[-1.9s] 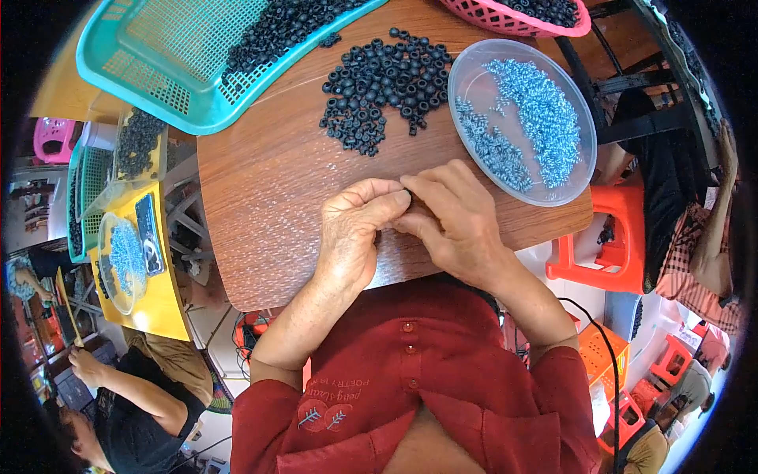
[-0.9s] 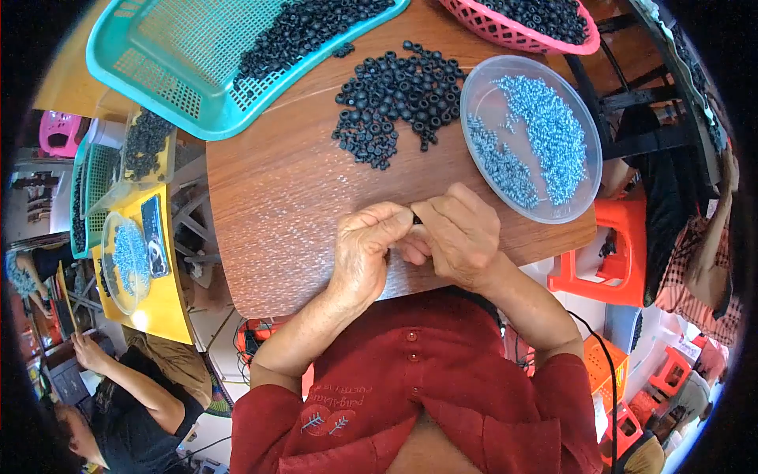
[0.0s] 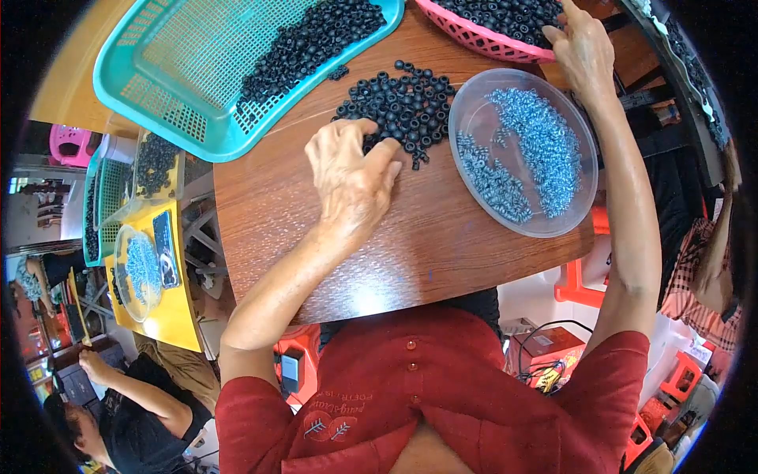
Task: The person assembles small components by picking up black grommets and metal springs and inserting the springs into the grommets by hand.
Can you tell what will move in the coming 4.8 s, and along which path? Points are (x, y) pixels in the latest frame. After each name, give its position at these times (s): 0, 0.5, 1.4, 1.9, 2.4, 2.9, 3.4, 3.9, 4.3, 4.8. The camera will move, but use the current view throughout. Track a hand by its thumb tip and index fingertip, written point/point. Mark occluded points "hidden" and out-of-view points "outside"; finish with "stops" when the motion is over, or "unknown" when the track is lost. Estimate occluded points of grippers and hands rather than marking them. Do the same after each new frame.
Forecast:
round black grommet: hidden (408, 166) (429, 200) (426, 205) (427, 218) (416, 211) (415, 206) (413, 202) (412, 198) (383, 202)
left hand: (390, 166)/(397, 146) (392, 174)/(404, 151) (423, 204)/(429, 190) (418, 207)/(418, 191) (421, 223)/(426, 211) (409, 213)/(418, 203) unknown
right hand: (554, 33)/(557, 1) (546, 103)/(549, 81) (452, 206)/(447, 187) (446, 210)/(439, 196) (510, 147)/(504, 139) (510, 147)/(500, 134) (511, 143)/(504, 130) (512, 145)/(510, 129) (484, 170)/(483, 152) (405, 214)/(403, 202)

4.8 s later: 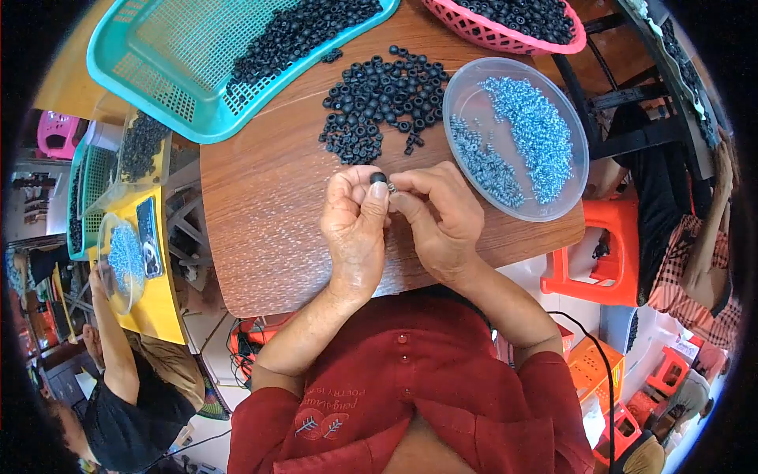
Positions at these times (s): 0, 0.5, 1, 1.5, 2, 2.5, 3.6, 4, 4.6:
round black grommet: (378, 180) (367, 177) (366, 181) (356, 177) (356, 181) (351, 180) stops
small metal spring: (391, 187) (374, 197) (370, 202) (367, 197) (369, 195) (365, 200) stops
small metal spring: (393, 188) (376, 197) (371, 202) (371, 200) (370, 199) (369, 198) (361, 208) (364, 206) (369, 204)
left hand: (379, 187)/(373, 175) (366, 176)/(365, 175) (363, 184)/(364, 181) (360, 183)/(354, 173) (357, 192)/(349, 175) (356, 191)/(346, 175) (351, 186)/(349, 182) (354, 194)/(344, 179) (355, 198)/(344, 181)
right hand: (401, 193)/(400, 179) (385, 202)/(383, 188) (381, 204)/(372, 189) (376, 200)/(375, 191) (378, 199)/(375, 191) (372, 208)/(373, 196) (373, 214)/(372, 206) (372, 200)/(376, 206) (374, 184)/(378, 224)

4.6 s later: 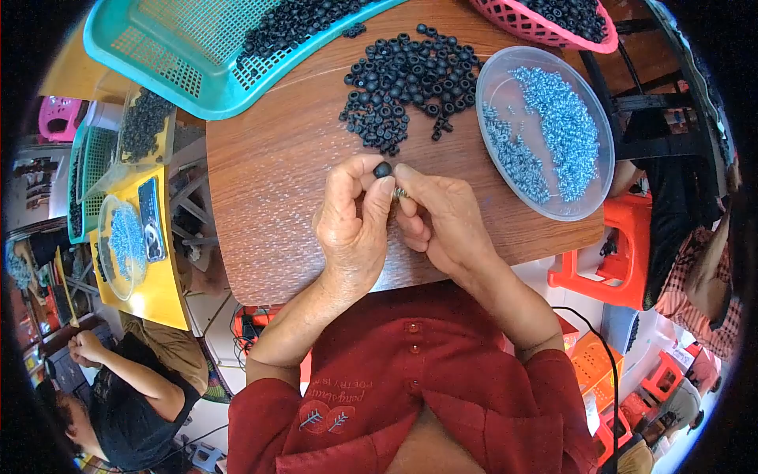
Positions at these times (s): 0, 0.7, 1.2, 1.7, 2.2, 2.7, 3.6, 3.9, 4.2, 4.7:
round black grommet: (381, 171) (381, 170) (374, 165) (372, 160) (376, 161) (390, 180) (385, 192) stops
small metal spring: (396, 192) (396, 192) (388, 189) (385, 183) (388, 185) (411, 180) hidden hidden hidden hidden
small metal spring: (402, 192) (404, 191) (407, 188) (424, 142) (414, 122) stops
small black plastic plunger: hidden hidden hidden hidden (435, 133) (435, 133) (435, 133) (430, 145) (423, 158) (412, 179)
left hand: (384, 184)/(372, 165) (386, 183)/(375, 164) (378, 171)/(371, 161) (374, 168)/(369, 156) (377, 166)/(373, 156) (381, 184)/(392, 172) (380, 196)/(384, 182) stops
right hand: (406, 170)/(408, 214) (408, 168)/(416, 210) (416, 163)/(408, 204) (418, 149)/(426, 132) (390, 196)/(394, 186) (418, 187)/(418, 171) (411, 210)/(404, 180) (431, 153)/(436, 147) (436, 147)/(439, 144) (421, 188)/(423, 177)

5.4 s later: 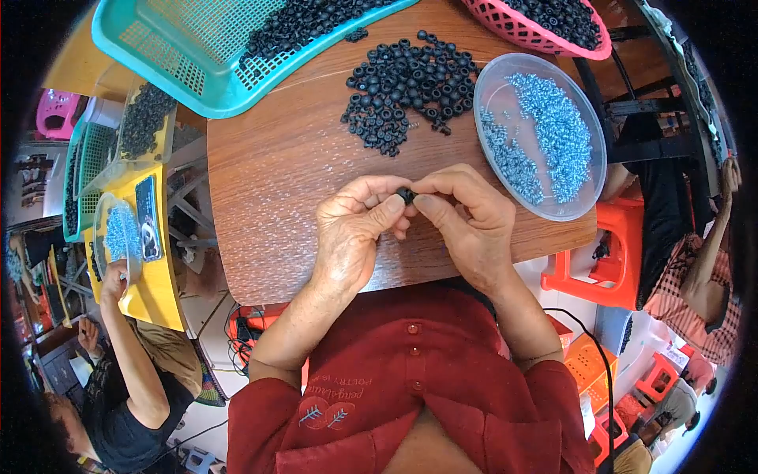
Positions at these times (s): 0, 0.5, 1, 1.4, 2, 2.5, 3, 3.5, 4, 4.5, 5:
round black grommet: (404, 196) (409, 194) (420, 193) (419, 197) (428, 187) (420, 194) (503, 127) hidden hidden hidden hidden
round black grommet: hidden hidden hidden hidden hidden hidden hidden hidden (437, 117) (428, 171) (402, 198)
left hand: (398, 201)/(402, 185) (404, 200)/(409, 185) (410, 197)/(417, 187) (411, 195)/(413, 193) (414, 186)/(428, 196) (410, 190)/(422, 203) (428, 188)/(422, 174) (431, 124)/(444, 108) (431, 129)/(439, 112) (427, 184)/(425, 160) (406, 197)/(399, 182)
right hand: (424, 201)/(420, 191) (429, 197)/(425, 187) (433, 196)/(430, 187) (428, 212)/(429, 188) (427, 204)/(435, 173) (421, 203)/(422, 181) (499, 145)/(507, 118) (564, 16)/outside (539, 116)/(544, 97) (439, 182)/(440, 156) (430, 205)/(436, 197)

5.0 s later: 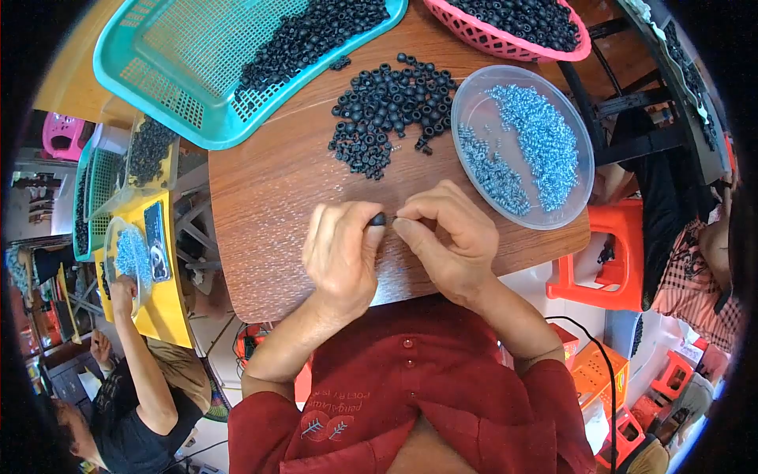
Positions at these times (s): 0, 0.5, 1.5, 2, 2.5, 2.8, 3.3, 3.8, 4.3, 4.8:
round black grommet: (377, 219) (358, 200) (375, 210) (373, 206) (358, 191) (362, 190) (377, 199) (370, 199) (376, 211) (385, 215)
small metal spring: (397, 150) (397, 150) (384, 207) hidden hidden hidden hidden hidden hidden hidden
small black plastic plunger: hidden (352, 228) hidden hidden (355, 219) (364, 217) (381, 213) (380, 212) (386, 211) (390, 215)
left hand: (381, 218)/(372, 204) (348, 203)/(363, 199) (372, 216)/(379, 204) (367, 211)/(380, 200) (345, 197)/(365, 187) (349, 196)/(372, 187) (371, 206)/(377, 192) (369, 209)/(366, 191) (372, 221)/(374, 201) (379, 223)/(385, 205)
right hand: (402, 224)/(406, 216) (377, 221)/(373, 212) (389, 213)/(395, 214) (382, 203)/(396, 216) (383, 230)/(379, 219) (371, 231)/(362, 211) (385, 225)/(387, 208) (386, 224)/(388, 207) (397, 221)/(393, 206) (403, 217)/(398, 208)

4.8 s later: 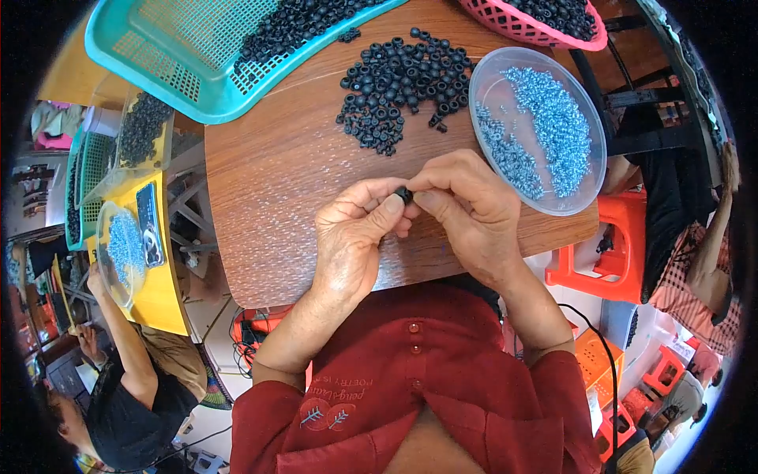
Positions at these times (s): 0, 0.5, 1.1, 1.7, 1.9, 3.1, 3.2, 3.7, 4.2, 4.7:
round black grommet: (403, 194) (411, 192) (431, 193) (420, 193) (424, 192) (431, 191) (474, 150) hidden hidden hidden
left hand: (397, 202)/(402, 184) (403, 200)/(409, 181) (421, 191)/(426, 188) (407, 188)/(411, 184) (413, 188)/(417, 190) (415, 188)/(430, 204) (422, 191)/(440, 206) (524, 391)/(607, 462) (520, 378)/(532, 437) (434, 172)/(437, 148)
right hand: (424, 198)/(420, 186) (430, 187)/(430, 177) (443, 189)/(444, 180) (424, 215)/(426, 185) (423, 209)/(427, 181) (433, 202)/(440, 173) (470, 160)/(477, 136) outside (575, 1)/outside outside

